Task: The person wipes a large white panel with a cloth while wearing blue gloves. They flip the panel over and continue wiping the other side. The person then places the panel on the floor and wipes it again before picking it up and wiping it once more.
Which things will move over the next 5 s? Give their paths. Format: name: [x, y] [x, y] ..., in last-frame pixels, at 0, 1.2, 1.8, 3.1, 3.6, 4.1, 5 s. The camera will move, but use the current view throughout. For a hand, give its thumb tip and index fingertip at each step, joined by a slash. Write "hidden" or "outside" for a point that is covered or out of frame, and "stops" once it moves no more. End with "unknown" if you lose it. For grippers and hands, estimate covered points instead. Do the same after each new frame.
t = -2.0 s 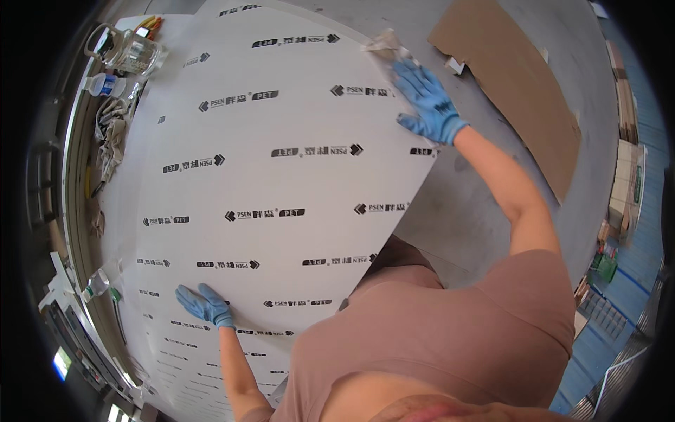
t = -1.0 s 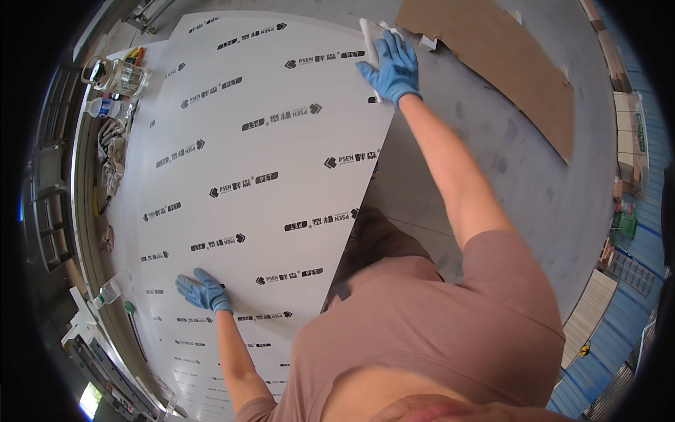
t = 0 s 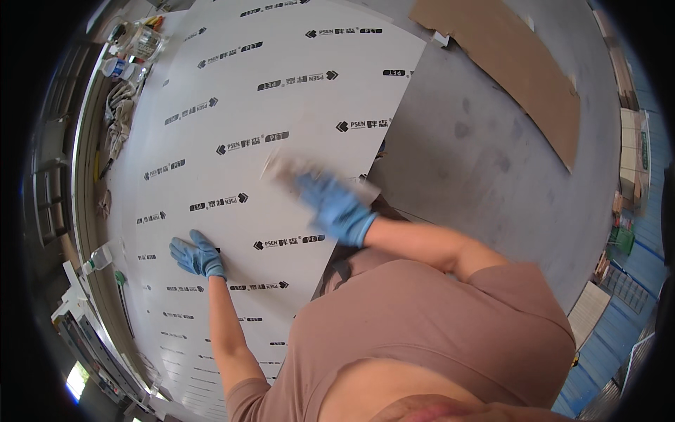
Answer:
folded off-white cloth: [308, 178] [238, 58] [197, 259] [260, 345] [260, 363] [236, 312] [220, 326]
left hand: [194, 231]/[174, 239] [204, 312]/[186, 295] [265, 382]/[247, 369] [278, 418]/[267, 405] outside/[280, 411] [278, 417]/[274, 407] [255, 408]/[250, 406]
right hand: [309, 222]/[296, 186] [237, 97]/[231, 58] [216, 289]/[185, 267] [292, 355]/[264, 355] [292, 367]/[268, 367] [269, 325]/[244, 312] [242, 338]/[226, 324]

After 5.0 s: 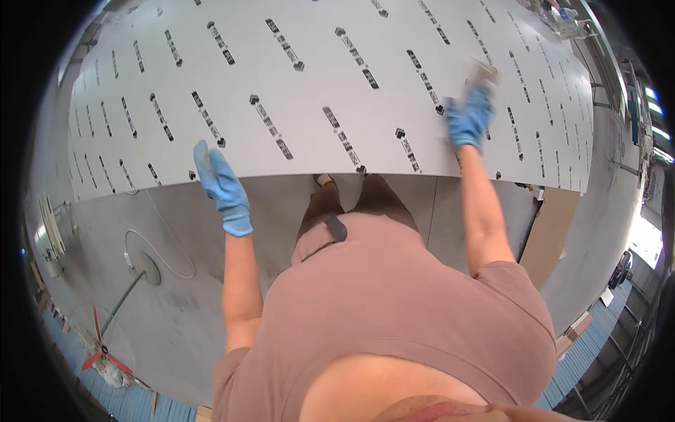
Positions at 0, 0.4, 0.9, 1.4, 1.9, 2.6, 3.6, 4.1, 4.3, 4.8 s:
folded off-white cloth: [481, 87] [265, 74] [522, 88] outside outside [552, 113] [436, 7] [129, 47] outside outside
left hand: [216, 159]/[202, 148] [248, 74]/[223, 64] [266, 56]/[237, 48] [256, 64]/[235, 51] [256, 64]/[236, 49] [254, 66]/[234, 52] [136, 126]/[121, 127] stops
right hand: [424, 104]/[449, 84] [251, 110]/[252, 67] [490, 72]/[521, 81] [335, 1]/outside outside [540, 104]/[558, 112] outside [121, 79]/[124, 52] [172, 14]/outside outside

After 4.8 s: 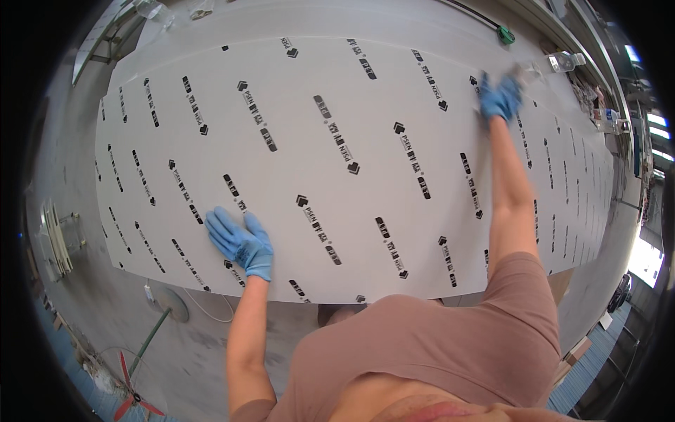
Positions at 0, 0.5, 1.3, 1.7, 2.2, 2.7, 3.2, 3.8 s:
folded off-white cloth: [512, 82] [241, 78] [196, 169] [412, 172] [247, 184] [477, 175] [262, 231] [454, 260]
left hand: [247, 214]/[218, 209] [256, 216]/[221, 206] [155, 229]/[136, 230] [154, 225]/[139, 228] [152, 219]/[136, 222] [150, 222]/[137, 225] [152, 220]/[141, 227] [156, 220]/[144, 226]
right hand: [478, 71]/[514, 68] [226, 115]/[240, 67] [200, 208]/[191, 175] [367, 195]/[407, 171] [231, 216]/[236, 174] [437, 176]/[478, 164] [244, 264]/[254, 231] [424, 257]/[457, 247]

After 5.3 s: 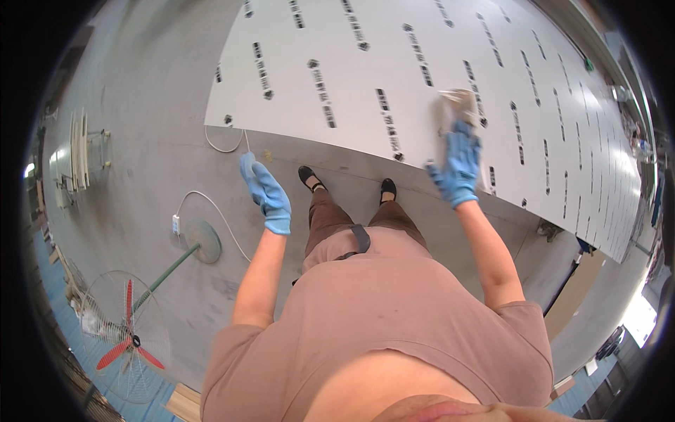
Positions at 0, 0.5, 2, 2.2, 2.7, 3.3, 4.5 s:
folded off-white cloth: [461, 124] [206, 103] [221, 120] [211, 106] outside outside outside
left hand: [258, 165]/[249, 154] [196, 183]/[198, 178] [199, 166]/[205, 168] [196, 150]/[191, 149] [244, 77]/[227, 63] [269, 65]/[249, 48] [262, 67]/[246, 47]
right hand: [428, 161]/[451, 131] [209, 131]/[196, 118] [236, 136]/[220, 128] [227, 116]/[212, 107] outside outside outside

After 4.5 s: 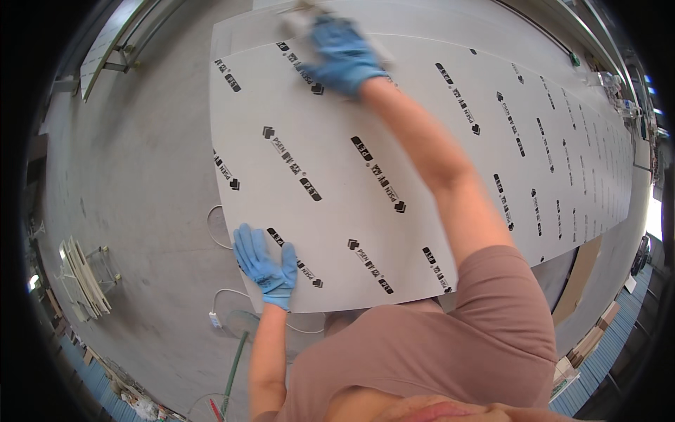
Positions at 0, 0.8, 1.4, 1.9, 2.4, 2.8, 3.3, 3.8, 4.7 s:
folded off-white cloth: [325, 30] [276, 63] [418, 83] [529, 176] [246, 196] [235, 58] [217, 92] [218, 64] [232, 200]
left hand: [289, 244]/[258, 229] [286, 243]/[244, 233] [285, 273]/[240, 265] [266, 271]/[231, 268] [270, 258]/[235, 256] [270, 254]/[236, 254] [272, 255]/[236, 254] [275, 256]/[239, 254] [270, 256]/[231, 259]
right hand: [310, 65]/[308, 24] [265, 111]/[271, 71] [400, 130]/[419, 96] [500, 160]/[536, 161] [259, 247]/[243, 208] [211, 91]/[216, 57] [217, 122]/[210, 93] [202, 84]/[198, 70] [224, 227]/[212, 213]

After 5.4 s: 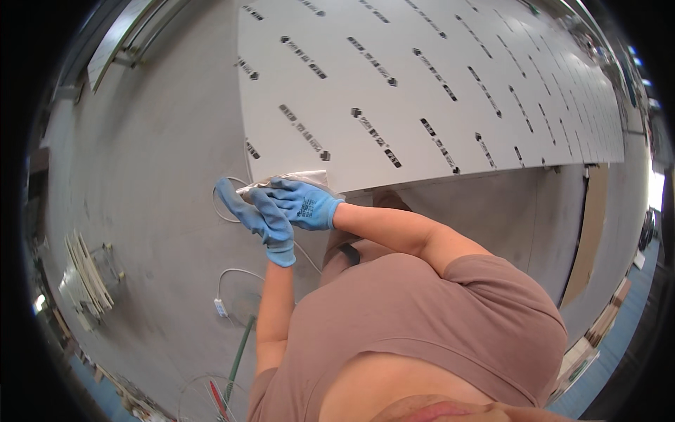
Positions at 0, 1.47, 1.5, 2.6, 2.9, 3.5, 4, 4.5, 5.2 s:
folded off-white cloth: [283, 186] [558, 104] [555, 94] outside [295, 143] outside [307, 193] [394, 127] [540, 97]
left hand: [253, 191]/[223, 182] [500, 137]/[496, 137] [505, 135]/[500, 135] [431, 151]/[428, 138] [377, 179]/[378, 156] [348, 214]/[351, 189] [362, 202]/[365, 178] [422, 192]/[420, 168] [540, 131]/[535, 127]
right hand: [284, 214]/[262, 205] [546, 108]/[555, 103] [542, 99]/[553, 92] [418, 14]/outside [318, 157]/[302, 144] [296, 27]/[301, 4] [331, 207]/[305, 205] [406, 110]/[387, 127] [549, 97]/[533, 89]

